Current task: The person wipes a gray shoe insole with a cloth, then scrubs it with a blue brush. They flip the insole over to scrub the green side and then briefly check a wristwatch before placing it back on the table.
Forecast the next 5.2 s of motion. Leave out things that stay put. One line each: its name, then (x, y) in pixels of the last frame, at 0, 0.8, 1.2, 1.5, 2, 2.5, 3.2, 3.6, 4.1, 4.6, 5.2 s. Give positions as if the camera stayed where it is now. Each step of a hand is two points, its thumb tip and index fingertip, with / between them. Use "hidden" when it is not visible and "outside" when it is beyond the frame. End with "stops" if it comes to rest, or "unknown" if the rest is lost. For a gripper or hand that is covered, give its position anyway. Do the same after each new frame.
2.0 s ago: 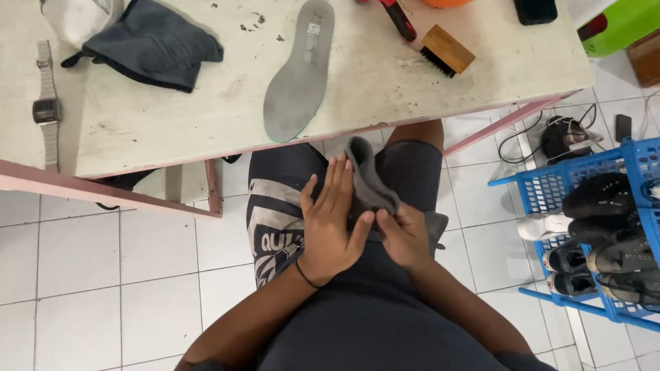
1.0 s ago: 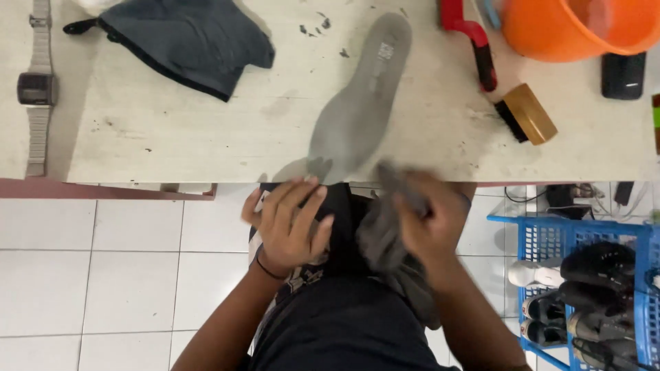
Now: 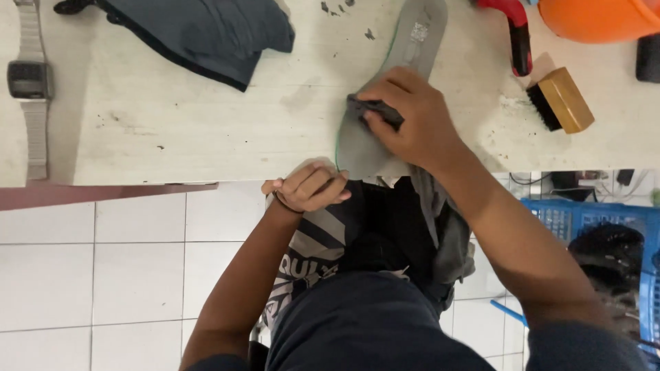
gray wiping cloth: (438, 211) (440, 222) (437, 236) (438, 242) (439, 232) (450, 225) (442, 180) (429, 161) (432, 152) (437, 156) (450, 148)
gray shoe insole: (397, 77) (397, 78) (390, 79) (391, 85) (395, 85) (399, 79) (392, 77) (377, 99) (384, 84) (390, 84) (393, 79)
left hand: (346, 184)/(339, 180) (350, 195)/(342, 174) (350, 190)/(342, 176) (352, 195)/(344, 173) (362, 193)/(346, 173) (360, 187)/(347, 175) (374, 196)/(354, 166) (367, 181)/(356, 159) (359, 181)/(357, 160) (365, 180)/(360, 160) (361, 175)/(358, 161)
right hand: (367, 108)/(362, 98) (355, 120)/(358, 122) (352, 141)/(347, 143) (353, 150)/(346, 154) (373, 137)/(380, 140) (385, 126)/(388, 124) (352, 127)/(359, 135) (363, 88)/(374, 94) (395, 46)/(404, 53) (395, 50)/(411, 50) outside

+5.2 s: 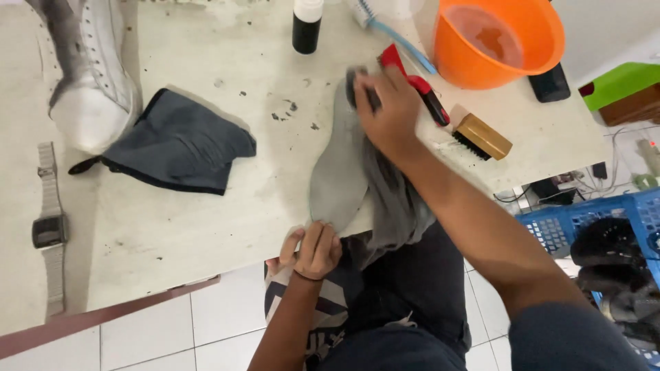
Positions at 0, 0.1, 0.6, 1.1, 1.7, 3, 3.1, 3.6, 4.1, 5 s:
gray wiping cloth: (392, 201) (387, 226) (392, 193) (394, 189) (562, 268) outside outside outside hidden hidden
left hand: (335, 239)/(331, 227) (336, 240)/(331, 227) (327, 239)/(327, 230) (331, 239)/(328, 224) (460, 322)/(450, 275) (430, 284)/(430, 278) (431, 283)/(430, 277) (368, 129)/(369, 126) (357, 129)/(346, 61) (350, 92)/(346, 60)
right hand: (358, 79)/(361, 84) (354, 149)/(356, 152) (347, 75)/(350, 80) (344, 66)/(348, 68) outside/(643, 250) unknown

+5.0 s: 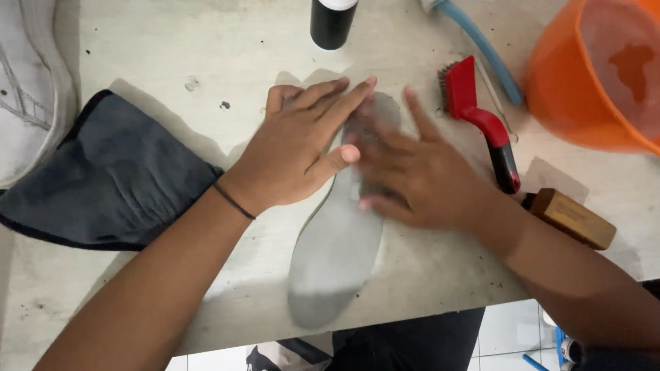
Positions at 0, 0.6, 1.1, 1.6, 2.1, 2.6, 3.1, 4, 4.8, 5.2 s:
gray shoe insole: (342, 214) (346, 211) (351, 213) (366, 218) (371, 221) (349, 220) (327, 216) (327, 205) stops
blue brush with white bristles: (474, 39) (474, 39) (474, 39) (474, 39) (474, 39) (474, 39) outside (377, 139) (381, 176) (388, 189)
wooden brush with black bristles: (570, 217) (570, 217) (570, 217) (570, 217) (570, 217) (570, 217) (570, 217) (570, 217) (570, 217) (646, 223)
left hand: (362, 151)/(372, 85) (371, 226)/(398, 150) (374, 174)/(391, 138) (401, 230)/(406, 142) (411, 229)/(393, 135) (382, 220)/(395, 130) (372, 175)/(371, 114) (354, 135)/(358, 128) (327, 113)/(362, 80) (374, 161)/(377, 96)
right hand: (360, 206)/(342, 156) (405, 186)/(399, 196) (401, 160)/(402, 171) (393, 173)/(398, 168) (418, 157)/(425, 160) (513, 71)/(536, 9) outside (396, 157)/(389, 161) (573, 231)/(604, 205) (608, 224)/outside

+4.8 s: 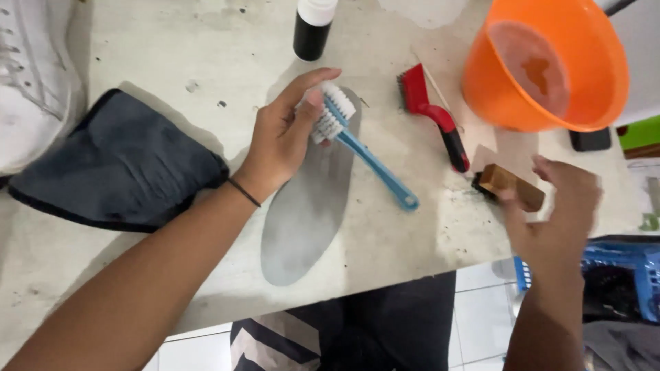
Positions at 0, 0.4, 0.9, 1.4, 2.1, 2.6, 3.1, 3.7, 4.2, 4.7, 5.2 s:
blue brush with white bristles: (359, 149) (364, 169) (359, 170) (356, 173) (359, 171) (357, 169) (361, 167) (366, 183) (357, 122) (357, 173) (350, 171)
wooden brush with black bristles: (508, 187) (560, 183) (572, 187) (565, 187) (561, 187) (524, 159) (531, 171) stops
left hand: (315, 94)/(339, 75) (352, 135)/(350, 89) (346, 120)/(349, 85) (332, 104)/(347, 85) (349, 123)/(346, 80) (347, 124)/(346, 79) (346, 115)/(345, 83) (330, 110)/(345, 89) (303, 115)/(331, 84) (329, 123)/(347, 86) (327, 127)/(346, 107)
right hand: (509, 190)/(526, 168) (535, 187)/(575, 153) (586, 187)/(570, 158) (611, 194)/(561, 156) (599, 193)/(554, 159) (524, 165)/(553, 136) (400, 339)/(441, 294) (429, 289)/(440, 276) (371, 129)/(367, 122) (336, 198)/(351, 192) (343, 188)/(346, 186)

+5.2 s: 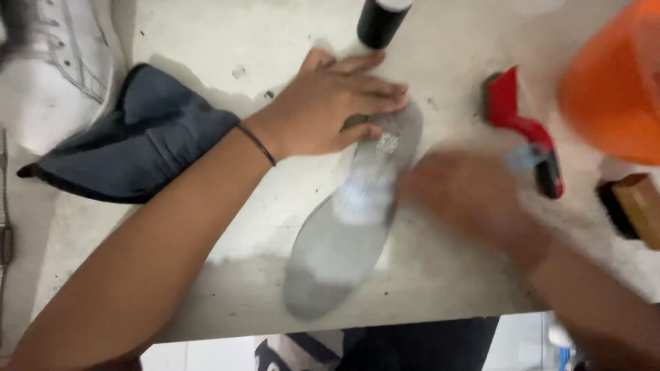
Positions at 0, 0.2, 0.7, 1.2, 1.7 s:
blue brush with white bristles: (402, 188) (388, 224) (381, 244) (389, 230) (387, 234)
left hand: (380, 130)/(406, 108) (380, 123)/(402, 115) (377, 122)/(401, 112) (379, 118)/(400, 115) (371, 122)/(391, 104)
right hand: (389, 202)/(391, 197) (403, 201)/(410, 196) (390, 224)/(397, 227) (409, 199)/(403, 198) (403, 194)/(403, 193)

